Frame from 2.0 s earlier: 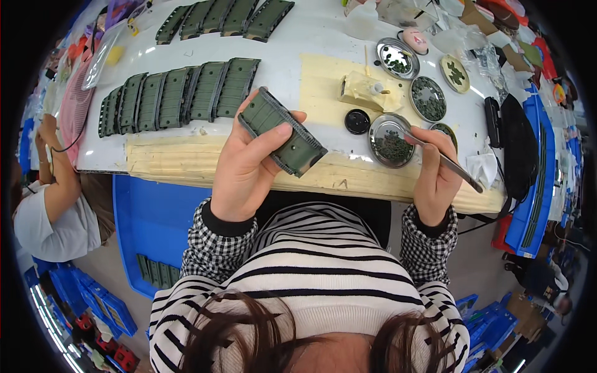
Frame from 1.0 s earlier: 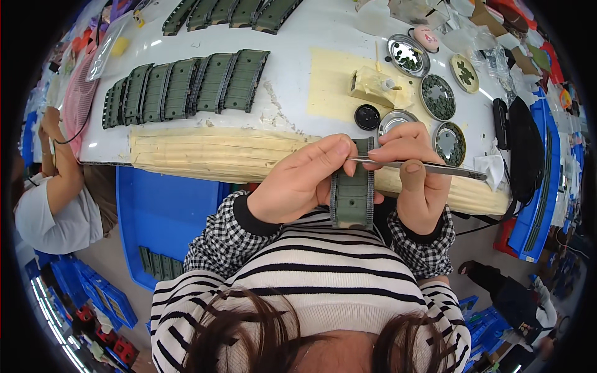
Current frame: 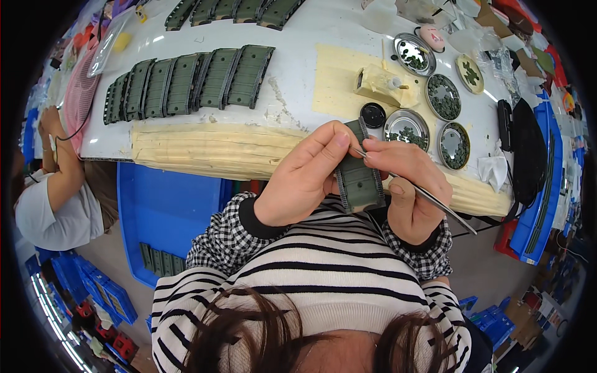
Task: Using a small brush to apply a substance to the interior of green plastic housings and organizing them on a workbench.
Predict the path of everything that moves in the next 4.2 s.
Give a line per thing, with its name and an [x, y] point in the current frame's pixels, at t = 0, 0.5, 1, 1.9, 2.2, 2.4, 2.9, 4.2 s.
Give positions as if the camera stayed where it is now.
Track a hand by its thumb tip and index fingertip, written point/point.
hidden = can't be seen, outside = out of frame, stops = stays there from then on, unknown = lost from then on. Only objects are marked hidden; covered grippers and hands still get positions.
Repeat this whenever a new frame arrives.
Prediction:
green camouflage plastic housing: [357, 168] [359, 167] [330, 143] [328, 122] [329, 120] [328, 118] [328, 118] [340, 126]
metal tweezers: [417, 190] [416, 190] [432, 141] [422, 192] [418, 191] [417, 190] [410, 196] [446, 173]
left hand: [340, 131]/[355, 152] [339, 129]/[354, 150] [317, 137]/[321, 85] [305, 112]/[304, 72] [306, 113]/[303, 72] [306, 112]/[303, 71] [306, 112]/[301, 73] [310, 108]/[330, 81]
right hand: [372, 181]/[372, 156] [368, 179]/[370, 155] [410, 124]/[398, 119] [402, 181]/[382, 165] [391, 179]/[373, 163] [390, 177]/[372, 160] [374, 182]/[368, 161] [418, 159]/[416, 133]

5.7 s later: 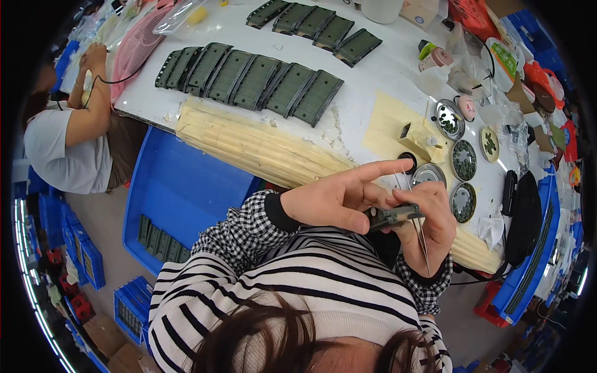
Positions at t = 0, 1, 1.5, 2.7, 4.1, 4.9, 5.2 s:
green camouflage plastic housing: [390, 218] [373, 189] [371, 185] [365, 176] [376, 186] stops
metal tweezers: [416, 224] hidden hidden [400, 236] [406, 226] [417, 238] [475, 215]
left hand: [369, 233]/[404, 168] [376, 188]/[388, 168] [373, 183]/[385, 164] [377, 178]/[383, 183] [377, 198]/[383, 147] [381, 204]/[393, 155] [382, 196]/[388, 149]
right hand: [384, 223]/[398, 190] [468, 162]/[472, 165] [470, 158]/[473, 161] [388, 191]/[394, 181] [405, 192]/[409, 170] [409, 197]/[417, 182] [471, 204]/[474, 194]

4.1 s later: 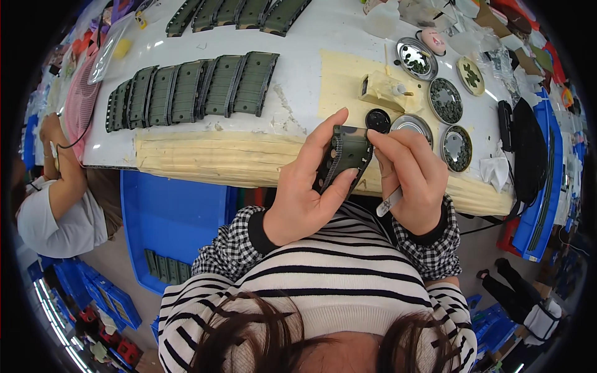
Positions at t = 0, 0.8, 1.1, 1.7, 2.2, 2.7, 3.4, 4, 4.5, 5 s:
metal tweezers: [391, 198] [406, 208] [472, 160] [440, 182] [390, 211] [414, 193] [385, 200] [388, 207] [401, 203] [451, 162]
left hand: [349, 173]/[339, 114] [356, 178]/[353, 120] [354, 170]/[347, 113] [356, 176]/[361, 172] [351, 153]/[355, 157] [342, 161]/[336, 109] [340, 177]/[351, 121] [340, 170]/[348, 115] [341, 169]/[351, 114] [339, 167]/[340, 116]
right hand: [381, 157]/[376, 133] [387, 162]/[390, 144] [466, 147]/[467, 137] [449, 158]/[451, 150] [372, 174]/[366, 153] [376, 154]/[382, 142] [372, 159]/[364, 139] [361, 155]/[354, 136] [365, 158]/[358, 139] [413, 120]/[421, 104]

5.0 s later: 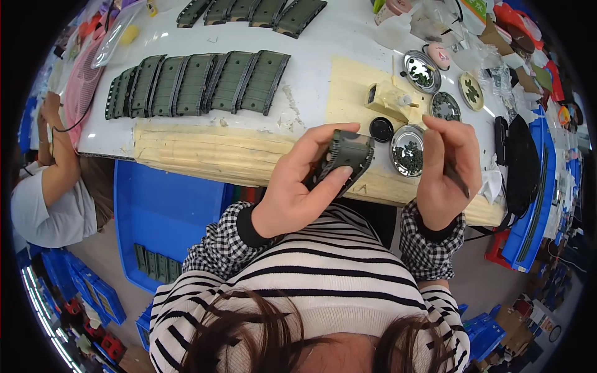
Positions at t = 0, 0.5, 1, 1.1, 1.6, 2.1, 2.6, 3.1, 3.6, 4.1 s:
green camouflage plastic housing: [343, 162] [329, 176] [337, 185] [336, 186] [338, 170] [335, 168] [336, 174] [345, 156] [347, 160] [339, 157]
metal tweezers: [451, 173] [449, 172] [446, 172] [445, 172] [459, 149] [455, 185] [435, 180] [440, 147] [443, 122] [440, 125]
thin applicator brush: [412, 104] [416, 101] [392, 142] [391, 143] [426, 109] [408, 145] [381, 149] [423, 103] [416, 99] [414, 101]
left hand: [344, 171]/[349, 121] [322, 146]/[353, 130] [329, 154]/[365, 145] [329, 154]/[365, 145] [332, 149]/[355, 127] [346, 180]/[362, 132] [349, 184]/[366, 139] [345, 176]/[359, 128] [330, 172]/[351, 129] [322, 164]/[346, 126]
right hand: [419, 131]/[428, 117] [424, 108]/[428, 97] [414, 139]/[404, 130] [411, 139]/[402, 130] [437, 110]/[437, 106] [415, 141]/[418, 131] [390, 141]/[393, 134] [440, 102]/[439, 98] [432, 106]/[430, 96] [422, 103]/[427, 94]

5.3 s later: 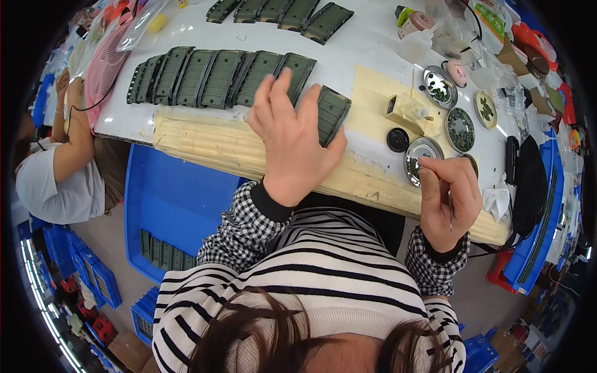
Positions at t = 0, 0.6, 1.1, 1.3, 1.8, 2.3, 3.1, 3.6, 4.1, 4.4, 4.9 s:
green camouflage plastic housing: [329, 115] [330, 123] [269, 166] [253, 184] [221, 178] [235, 146] hidden hidden hidden hidden hidden
metal tweezers: [451, 205] [440, 216] hidden hidden hidden hidden hidden hidden hidden hidden hidden
green plastic housing: [296, 75] [307, 86] [246, 133] [226, 150] [203, 168] hidden hidden hidden hidden hidden hidden
green plastic housing: [258, 76] [270, 82] [216, 124] [197, 139] [188, 169] hidden hidden hidden hidden hidden hidden
stack of green plastic housings: [197, 76] [197, 76] [197, 76] [197, 76] [197, 76] [197, 76] [197, 76] [206, 65] [207, 69] [211, 65] [206, 64]
left hand: [334, 125]/[318, 84] [336, 137]/[326, 97] [273, 179]/[264, 141] [255, 194]/[246, 158] [228, 185]/[212, 168] [244, 145]/[223, 131] [184, 151]/[156, 141] [240, 84]/[214, 49] [245, 95]/[224, 56] [248, 94]/[232, 47] [242, 98]/[229, 54]
right hand: [418, 168]/[425, 161] [411, 177]/[416, 171] [410, 182]/[412, 178] [398, 192]/[399, 187] [373, 199]/[374, 194] [382, 196]/[384, 191] [396, 192]/[399, 188] [390, 189]/[391, 186] [385, 190]/[386, 187] stops

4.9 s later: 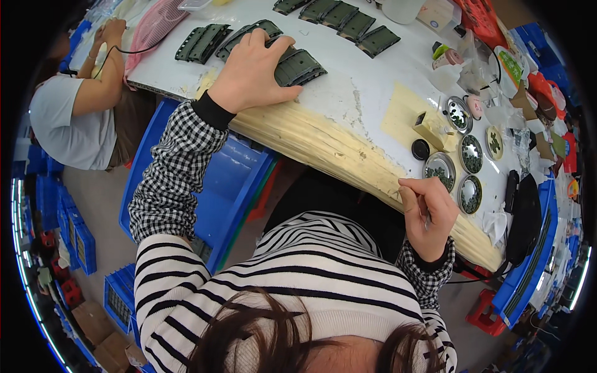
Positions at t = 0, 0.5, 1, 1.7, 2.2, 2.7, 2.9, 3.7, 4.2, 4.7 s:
stack of green plastic housings: [266, 45] [245, 55] [199, 126] [210, 116] [196, 109] [190, 104] [183, 105] hidden hidden hidden
green plastic housing: [214, 42] hidden hidden hidden hidden hidden hidden [206, 38] [152, 87] [181, 111]
left hand: [291, 84]/[291, 42] [249, 74]/[242, 25] [210, 133]/[190, 118] [216, 121]/[207, 107] [207, 112]/[197, 103] [201, 105]/[196, 94] [191, 109]/[183, 97] [259, 37]/[249, 16] [159, 94]/[146, 91] [181, 109]/[177, 109]
right hand: [404, 189]/[406, 184] [409, 189]/[411, 184] [398, 189]/[400, 184] [391, 187]/[390, 180] [388, 185]/[387, 179] unknown

